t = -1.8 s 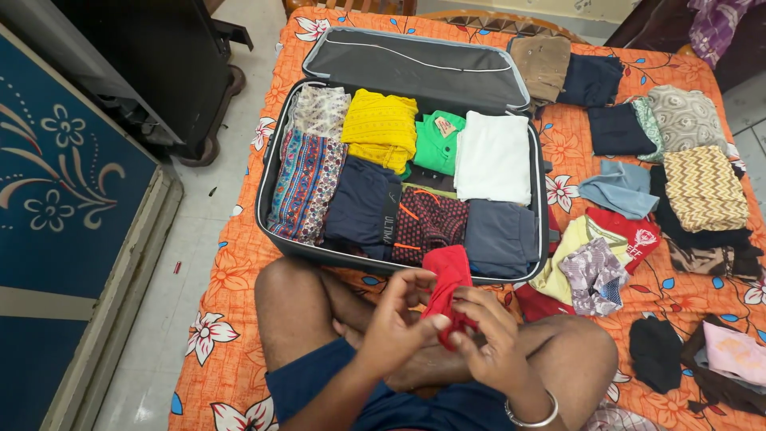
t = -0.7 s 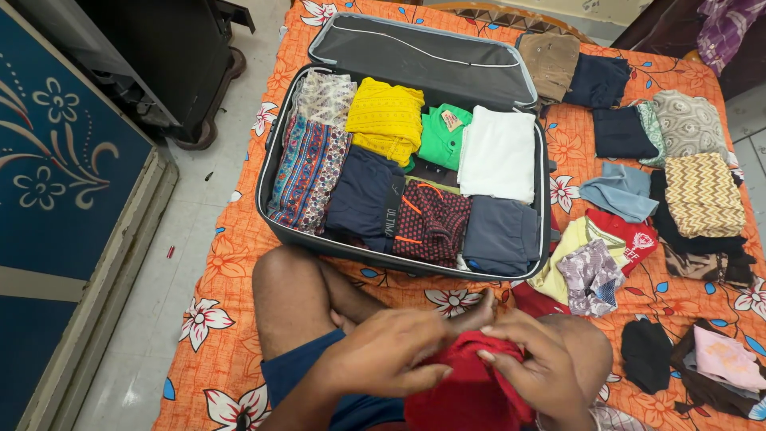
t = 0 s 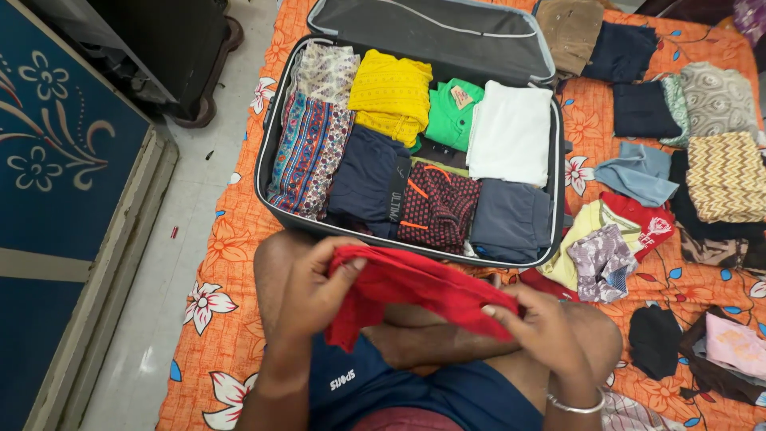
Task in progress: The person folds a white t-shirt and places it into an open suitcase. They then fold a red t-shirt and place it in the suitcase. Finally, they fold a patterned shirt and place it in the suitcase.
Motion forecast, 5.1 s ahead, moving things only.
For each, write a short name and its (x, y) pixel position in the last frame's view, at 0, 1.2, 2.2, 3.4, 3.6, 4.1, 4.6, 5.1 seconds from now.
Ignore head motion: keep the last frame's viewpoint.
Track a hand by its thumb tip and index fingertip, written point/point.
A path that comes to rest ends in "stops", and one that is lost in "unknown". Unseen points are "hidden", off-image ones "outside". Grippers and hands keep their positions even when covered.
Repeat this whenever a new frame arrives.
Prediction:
red shorts: (413, 285) (408, 219) (406, 222) (416, 206) (417, 206) (415, 210) (413, 210) (406, 208)
left hand: (362, 261)/(365, 248) (354, 177)/(347, 170) (322, 241)/(340, 215) (349, 176)/(341, 177) (352, 179)/(340, 175) (357, 184)/(335, 173) (358, 190)/(339, 175) (349, 181)/(332, 172)
right hand: (488, 311)/(491, 298) (491, 218)/(501, 212) (403, 320)/(401, 307) (489, 186)/(490, 184) (483, 179)/(484, 180) (468, 192)/(480, 179) (463, 195)/(477, 180) (454, 200)/(467, 197)

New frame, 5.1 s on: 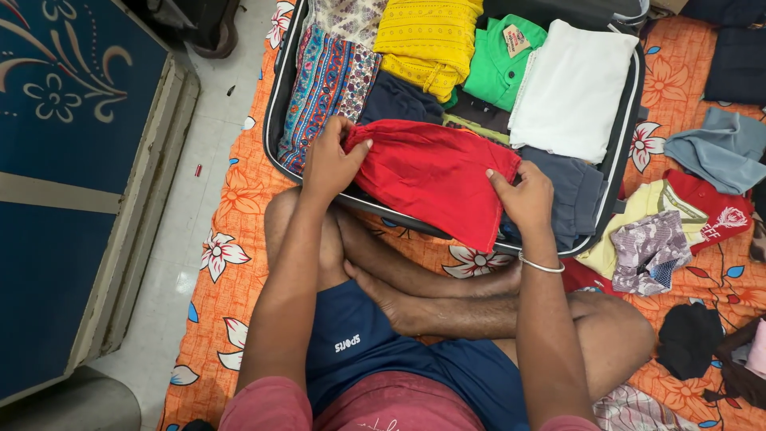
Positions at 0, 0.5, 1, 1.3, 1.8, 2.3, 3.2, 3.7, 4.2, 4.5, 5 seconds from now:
red shorts: (433, 177) (435, 169) (433, 161) (437, 160) (395, 149) (403, 149) (393, 135) (401, 140) stops
left hand: (369, 142)/(350, 129) (365, 133)/(344, 122) (366, 132)/(343, 122) (366, 132)/(346, 118) (354, 122)/(348, 122) (378, 152)/(350, 115) (432, 171)/(426, 114) (433, 180)/(418, 132) (434, 179)/(418, 134) (436, 180)/(421, 139) (437, 181)/(422, 142)
right hand: (491, 172)/(507, 170) (493, 174)/(498, 159) (493, 180)/(506, 146) (493, 172)/(509, 136) (382, 157)/(390, 120) (453, 193)/(452, 181) (451, 207)/(455, 205) (452, 207)/(457, 205) (478, 216)/(480, 210) (636, 216)/(637, 214) (657, 253)/(670, 261)

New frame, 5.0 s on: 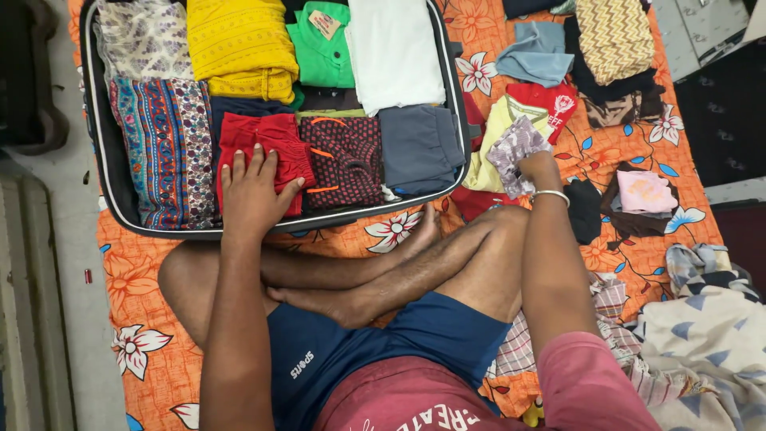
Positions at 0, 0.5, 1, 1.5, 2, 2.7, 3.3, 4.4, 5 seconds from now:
purple and white patterned shirt: (517, 153) (517, 145) (453, 201) (354, 208) (329, 229) (381, 328) (331, 229) (323, 228) (332, 222)
left hand: (302, 180)/(272, 151) (294, 184)/(263, 154) (292, 183)/(261, 155) (343, 235)/(306, 169) (289, 211)/(293, 201) (271, 313)/(273, 297) (257, 190)/(241, 172) (283, 175)/(276, 156) (325, 188)/(318, 174)
right hand: (518, 159)/(531, 160) (615, 150)/(606, 149) (567, 151)/(548, 133) (407, 181)/(385, 176) (387, 239)/(383, 197) (513, 347)/(513, 306) (351, 194)/(353, 186) (329, 171)/(334, 178) (344, 174)/(347, 175)

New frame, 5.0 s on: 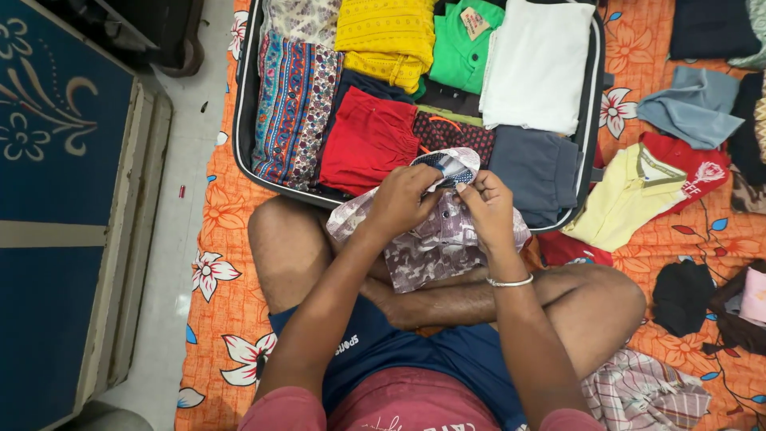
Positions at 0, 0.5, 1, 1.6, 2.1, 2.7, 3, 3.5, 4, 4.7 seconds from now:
left hand: (441, 194)/(440, 179) (438, 194)/(439, 181) (439, 193)/(441, 180) (449, 208)/(448, 176) (444, 221)/(442, 210) (430, 195)/(433, 186) (432, 203)/(435, 193) (436, 211)/(437, 203) (435, 207)/(435, 197) (432, 201)/(436, 194)
right hand: (461, 184)/(462, 185) (458, 191)/(458, 191) (456, 190)/(458, 190) (493, 177)/(494, 174) (499, 170)/(499, 168) (443, 200)/(449, 194) (446, 203)/(448, 191) (450, 200)/(450, 198) stops

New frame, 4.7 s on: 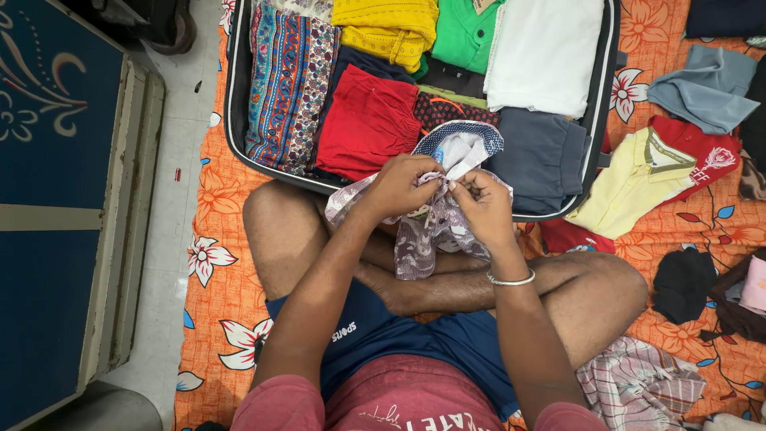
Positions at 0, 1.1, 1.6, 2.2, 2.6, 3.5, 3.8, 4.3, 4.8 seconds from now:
purple and white patterned shirt: (436, 208) (457, 189) (450, 197) (443, 197) (443, 196) (446, 196) (445, 195) (453, 190) (454, 187)
left hand: (436, 184)/(440, 176) (415, 127)/(412, 106) (458, 186)/(453, 174) (451, 181)/(448, 175) (451, 182)/(448, 175) (450, 178)/(453, 171) (448, 180)/(456, 172) (411, 159)/(418, 156) (467, 205)/(459, 155)
right hand: (453, 185)/(452, 185) (557, 161)/(552, 141) (523, 152)/(519, 151) (461, 177)/(462, 177) (466, 175)/(466, 178) (466, 178)/(467, 179) (471, 175)/(471, 174) (549, 161)/(544, 157) (497, 169)/(495, 169)

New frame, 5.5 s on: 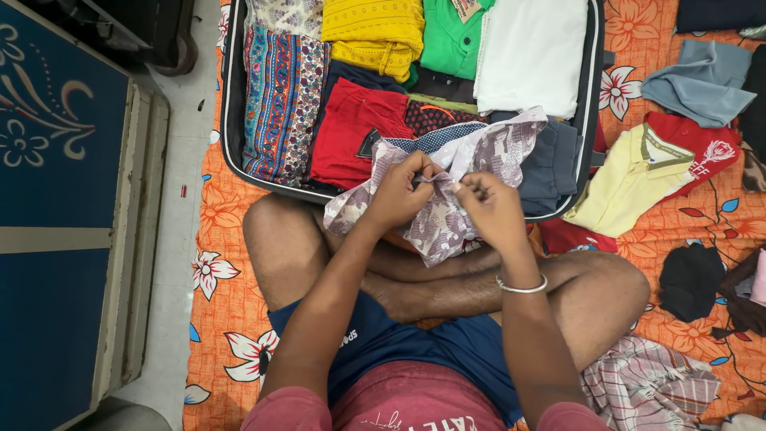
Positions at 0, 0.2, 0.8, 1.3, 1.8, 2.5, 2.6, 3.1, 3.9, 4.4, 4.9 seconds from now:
purple and white patterned shirt: (443, 192) (442, 192) (445, 193) (443, 193) (443, 194) (443, 193) (442, 193) (498, 189) (447, 210) (446, 233) (495, 318)
left hand: (429, 184)/(423, 177) (425, 183)/(422, 178) (438, 187)/(438, 186) (449, 188)/(443, 180) (444, 188)/(446, 179) (444, 183)/(441, 177) (432, 175)/(428, 173) (387, 164)/(391, 174) (373, 175)/(371, 163) (352, 171)/(363, 140) (350, 367)/(364, 345)
right hand: (457, 188)/(459, 189) (451, 188)/(452, 189) (462, 183)/(461, 183) (463, 185)/(464, 186) (462, 184)/(463, 187) (477, 175)/(473, 176) (497, 176)/(491, 169) (682, 195)/(673, 169) (506, 174)/(517, 156) (631, 181)/(649, 175) (677, 394)/(667, 367)

